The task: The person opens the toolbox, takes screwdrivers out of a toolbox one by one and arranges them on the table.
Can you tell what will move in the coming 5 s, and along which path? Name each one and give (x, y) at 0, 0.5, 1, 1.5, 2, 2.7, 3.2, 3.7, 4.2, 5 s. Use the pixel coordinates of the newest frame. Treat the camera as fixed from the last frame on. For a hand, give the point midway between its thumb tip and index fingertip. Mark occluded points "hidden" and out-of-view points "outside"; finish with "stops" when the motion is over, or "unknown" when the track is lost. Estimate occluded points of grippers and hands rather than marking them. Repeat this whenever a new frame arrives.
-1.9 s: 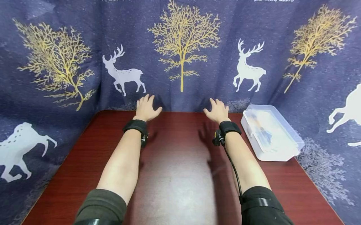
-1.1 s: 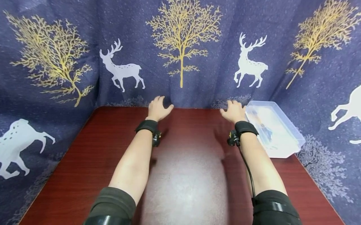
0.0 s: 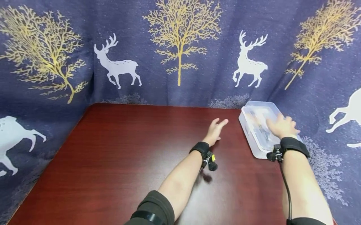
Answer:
clear plastic toolbox: (265, 129) (265, 129) (265, 128) (261, 128) (249, 126) (220, 125) (204, 127) (192, 129) (183, 130) (182, 131)
left hand: (224, 119) (243, 121) (260, 124) (257, 125) (243, 123) (212, 123) (194, 126) (180, 128) (171, 128) (170, 128)
right hand: (273, 115) (285, 118) (283, 118) (279, 118) (264, 116) (234, 117) (217, 120) (201, 125) (189, 127) (191, 126)

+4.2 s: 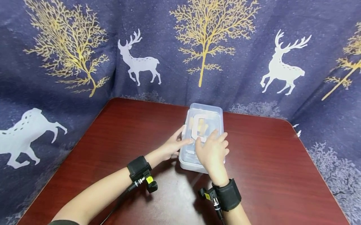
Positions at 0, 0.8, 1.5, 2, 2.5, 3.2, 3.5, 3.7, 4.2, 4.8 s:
left hand: (188, 132) (187, 132) (187, 144) (188, 144) (187, 143) (190, 103) (192, 107) (190, 107) (181, 108) (168, 122)
right hand: (209, 133) (210, 133) (222, 118) (217, 119) (217, 120) (218, 148) (216, 151) (217, 150) (220, 143) (228, 134)

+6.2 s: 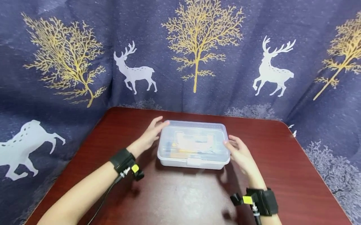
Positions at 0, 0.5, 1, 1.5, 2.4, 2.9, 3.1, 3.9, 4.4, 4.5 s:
left hand: (165, 121) (174, 124) (172, 129) (177, 140) (186, 148) (179, 137) (180, 137) (182, 139) stops
right hand: (227, 139) (222, 150) (224, 138) (222, 126) (213, 119) (215, 133) (214, 144) (217, 145) (222, 143) (223, 143)

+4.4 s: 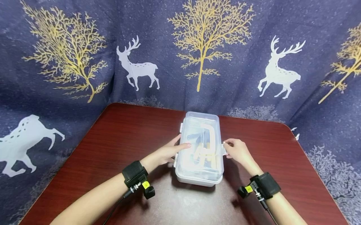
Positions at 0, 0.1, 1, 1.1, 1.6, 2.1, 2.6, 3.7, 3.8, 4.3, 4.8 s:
left hand: (185, 139) (185, 139) (185, 139) (185, 139) (187, 129) (214, 129) (217, 128) (203, 126) (202, 125) (193, 121) (183, 119)
right hand: (224, 144) (225, 144) (220, 149) (220, 148) (223, 149) (221, 150) (221, 151) stops

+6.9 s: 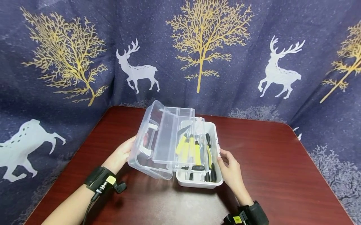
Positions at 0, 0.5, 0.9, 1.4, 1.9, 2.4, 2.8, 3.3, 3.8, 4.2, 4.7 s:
yellow-handled screwdriver: (197, 151) (197, 151) (197, 151) (197, 151) (197, 151) (197, 151) (197, 151) (197, 151) (197, 151) (197, 151) (188, 159)
left hand: (144, 141) (140, 148) unknown
right hand: (219, 154) (219, 154) (219, 154) (219, 155) (219, 155) (219, 155) (219, 155) (219, 155) (218, 149) (194, 145) (186, 149)

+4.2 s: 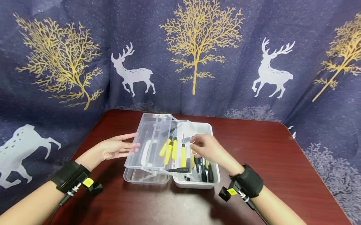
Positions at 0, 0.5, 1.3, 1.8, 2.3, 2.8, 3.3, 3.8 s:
yellow-handled screwdriver: (184, 153) (183, 158) (183, 157) (183, 158) (185, 152) (198, 148) (220, 148) (231, 153)
right hand: (190, 146) (183, 150) (181, 150) (180, 150) (187, 147) (199, 144) (221, 145) (233, 152)

